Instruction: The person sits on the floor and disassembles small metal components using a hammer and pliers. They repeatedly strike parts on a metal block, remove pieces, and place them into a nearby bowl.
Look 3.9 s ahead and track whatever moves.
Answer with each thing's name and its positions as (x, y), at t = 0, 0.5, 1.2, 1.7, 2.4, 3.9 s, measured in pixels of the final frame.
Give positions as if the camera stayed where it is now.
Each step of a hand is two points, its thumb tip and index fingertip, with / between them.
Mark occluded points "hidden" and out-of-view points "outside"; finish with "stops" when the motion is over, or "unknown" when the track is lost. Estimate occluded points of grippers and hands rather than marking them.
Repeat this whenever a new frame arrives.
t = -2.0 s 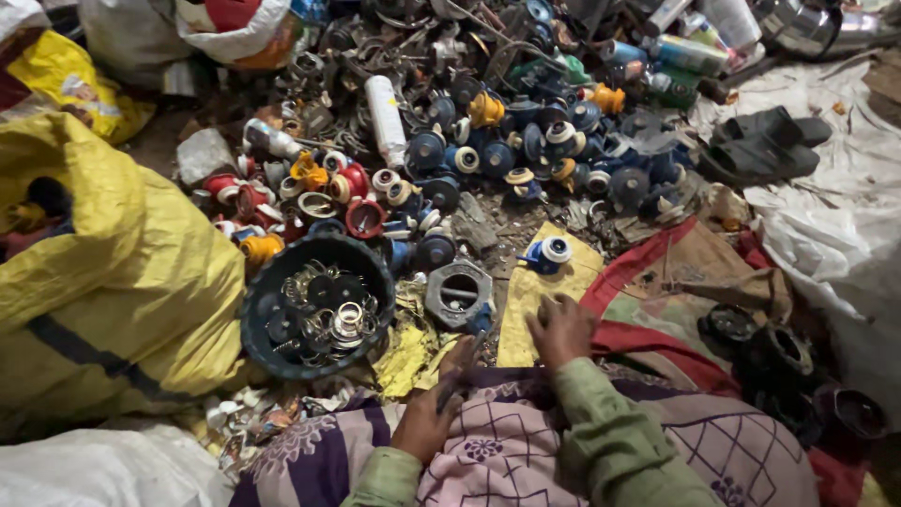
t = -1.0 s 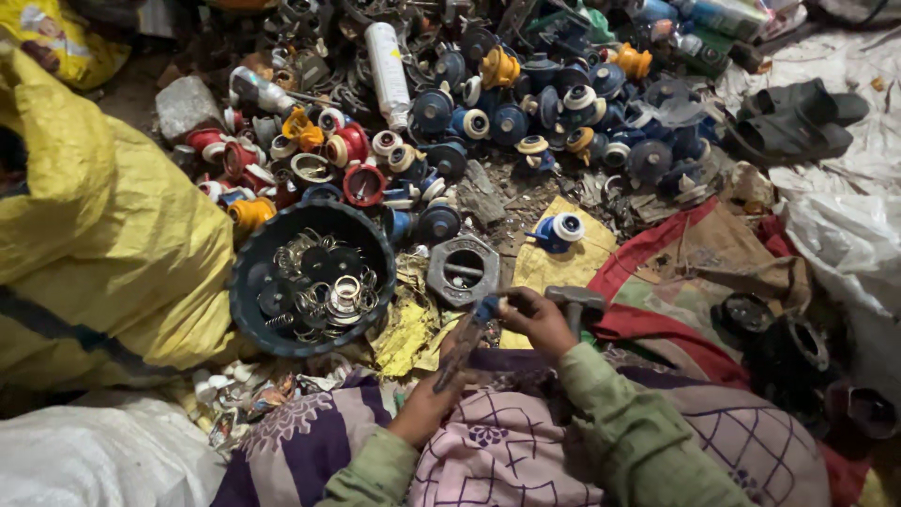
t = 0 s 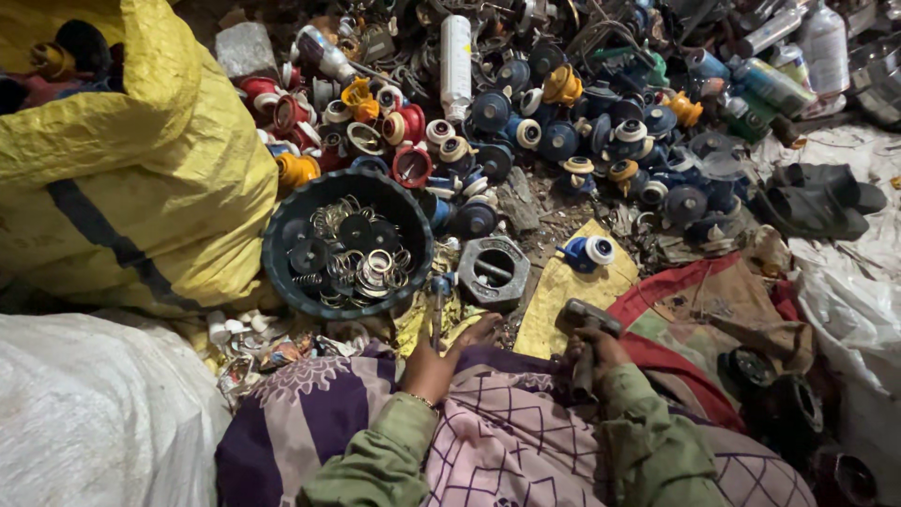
metal hammer: (587, 334) (582, 328) (548, 243) (560, 270) (584, 365) (606, 359)
left hand: (465, 337)/(426, 315) (462, 331)/(433, 317) (485, 312)/(475, 290) (454, 343)/(440, 351) (444, 354)/(428, 347) (437, 320)/(435, 315)
right hand: (571, 323)/(575, 330) (565, 325)/(568, 329) (511, 292)/(523, 260) (558, 318)/(574, 274) (566, 327)/(580, 322) (545, 324)/(551, 312)

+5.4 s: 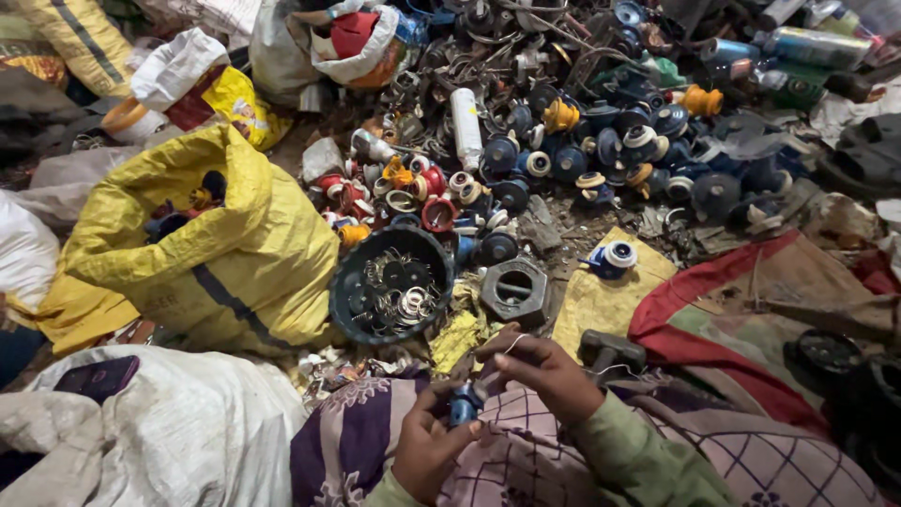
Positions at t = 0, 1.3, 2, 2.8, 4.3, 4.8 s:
blue gas regulator body: hidden hidden hidden hidden (546, 198) (633, 181)
left hand: (474, 428)/(463, 387) (455, 423)/(456, 402) (268, 295)/(260, 291) (477, 287)/(477, 285) (494, 294)/(493, 294) (496, 297)/(495, 299)
right hand: (501, 359)/(483, 354) (490, 366)/(491, 402) (566, 319)/(575, 318) (570, 268)/(584, 247) (557, 205)/(552, 187) (583, 266)/(578, 219)

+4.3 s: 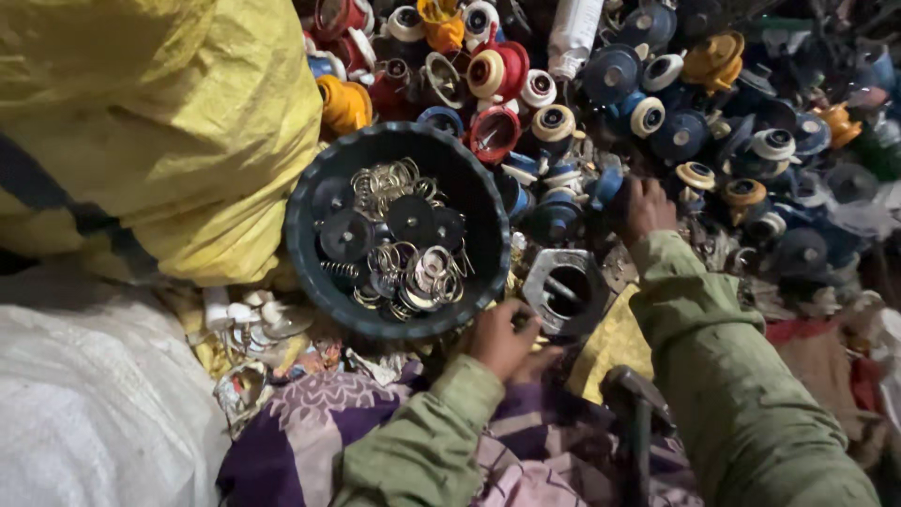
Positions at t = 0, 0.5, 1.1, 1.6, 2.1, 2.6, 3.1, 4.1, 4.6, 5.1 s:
metal hammer: (636, 406) (636, 406) (636, 406) (636, 406) (636, 406) (629, 431) (643, 414) (640, 370) (608, 363) (598, 362)
blue gas regulator body: (614, 189) (838, 292) (803, 373) (620, 343) (572, 332) (537, 342) (551, 335) (552, 338) (546, 342) (538, 329)
left hand: (537, 320)/(531, 316) (538, 324)/(530, 321) (533, 333)/(527, 330) (565, 363)/(550, 339) (583, 379)/(573, 347) (538, 369)/(511, 319) (549, 359)/(512, 334) stops
right hand: (623, 204)/(631, 179) (671, 339)/(711, 287) (686, 382)/(800, 358) (633, 364)/(615, 335) (587, 399)/(573, 365) (607, 435)/(636, 456) (651, 419)/(638, 415) (625, 441)/(646, 399) (604, 409)/(626, 371) (601, 427)/(619, 384)

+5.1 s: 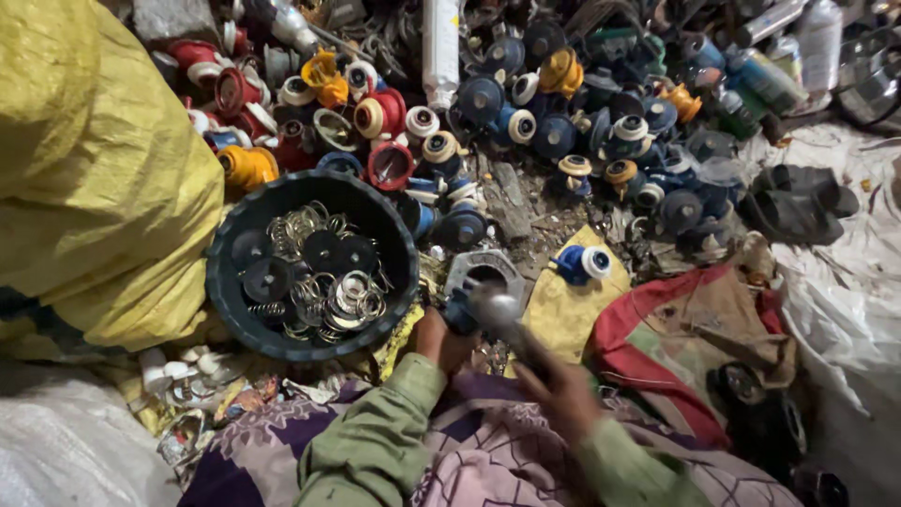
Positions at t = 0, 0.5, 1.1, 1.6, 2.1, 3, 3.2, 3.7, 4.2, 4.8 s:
metal hammer: (504, 321) (756, 371) (822, 322) (523, 332) (582, 359) (598, 366) stops
blue gas regulator body: (462, 311) (474, 324) (475, 324) (471, 325) (399, 342) (426, 353) (432, 354) (436, 351) (440, 347) (463, 384)
round blue regulator cap: hidden hidden hidden (485, 268) (485, 268) (485, 268) (485, 268) (482, 273) (197, 30) outside
left hand: (481, 338)/(447, 320) (480, 343)/(447, 323) (481, 345)/(446, 324) (473, 346)/(443, 329) (422, 381)/(419, 371) (445, 372)/(443, 362) (449, 368)/(448, 363) (454, 365)/(444, 357) (453, 367)/(434, 353) (473, 394)/(439, 347)
right hand: (518, 374)/(527, 335) (595, 398)/(603, 384) (660, 399)/(658, 373) (534, 388)/(546, 347) (556, 378)/(580, 347) (515, 328)/(527, 323) (507, 350)/(520, 332) (494, 274)/(521, 231) (456, 74)/(430, 85) (519, 391)/(521, 370)

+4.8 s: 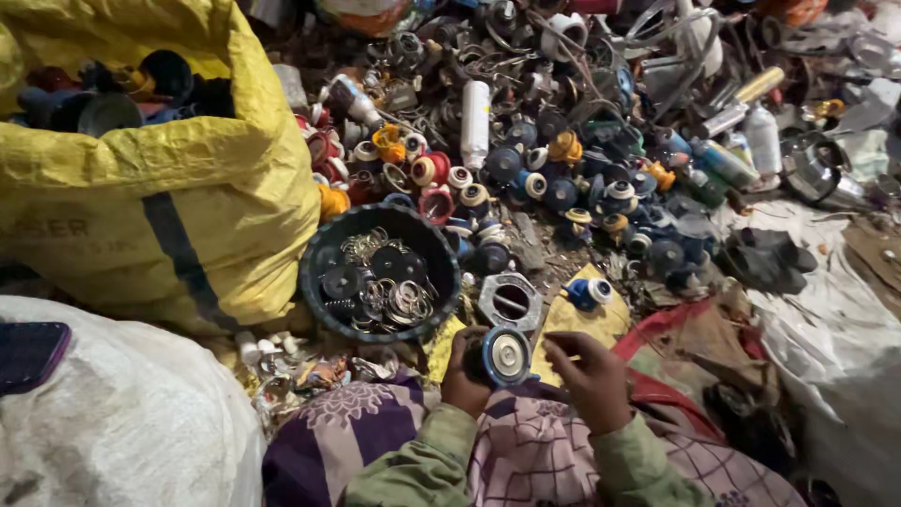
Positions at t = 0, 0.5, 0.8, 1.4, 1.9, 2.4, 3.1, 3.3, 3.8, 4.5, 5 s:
blue gas regulator body: (503, 356) (511, 363) (512, 368) (505, 361) (483, 338) (494, 347) (505, 361) (509, 365) (511, 368) (511, 369) (497, 349)
black diaphragm with metal disc: (508, 355) (525, 359) (526, 361) (521, 359) (537, 391) (395, 276) stops
left hand: (510, 365)/(485, 326) (516, 367)/(504, 337) (521, 373)/(507, 340) (508, 366)/(495, 334) (478, 354)/(464, 328) (485, 353)/(480, 328) (499, 360)/(492, 328) (510, 369)/(502, 335) (510, 380)/(509, 338) (508, 376)/(507, 340) (482, 342)/(484, 323)
right hand: (549, 349)/(549, 338) (511, 386)/(521, 372) (515, 385)/(518, 378) (523, 374)/(527, 377) (544, 383)/(546, 386) (569, 339)/(565, 318) (526, 370)/(525, 352) (515, 373)/(520, 362) (523, 375)/(523, 366) (517, 378)/(520, 368) (554, 358)/(554, 342)

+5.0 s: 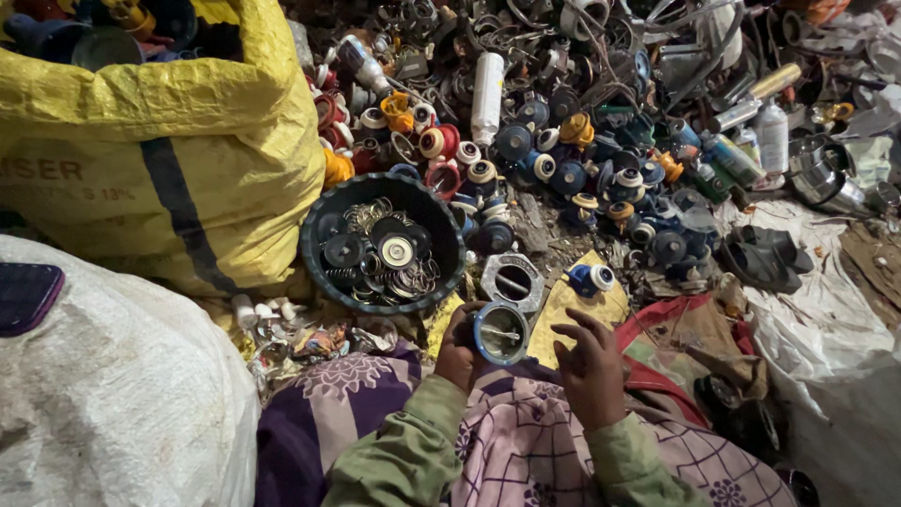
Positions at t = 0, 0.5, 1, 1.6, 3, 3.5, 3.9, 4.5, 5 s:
red-handled pliers: hidden hidden hidden hidden (450, 380) (481, 345) (550, 369) (563, 393) (515, 392)
blue gas regulator body: (498, 334) (511, 350) (509, 349) (497, 346) (549, 351) (568, 362) (561, 356) (578, 358) (563, 343)
left hand: (483, 326)/(486, 306) (505, 359)/(504, 324) (504, 363)/(507, 323) (498, 358)/(491, 309) (459, 383)/(432, 390) (491, 336)/(478, 334) (540, 367)/(541, 360) (569, 419)/(560, 409) (535, 428)/(510, 404)
right hand: (557, 345)/(558, 329) (522, 357)/(521, 346) (522, 354)/(521, 348) (517, 362)/(544, 309) (579, 346)/(568, 337) (599, 350)/(588, 343) (592, 348)/(581, 341) (592, 346)/(583, 338) (590, 336)/(585, 333)

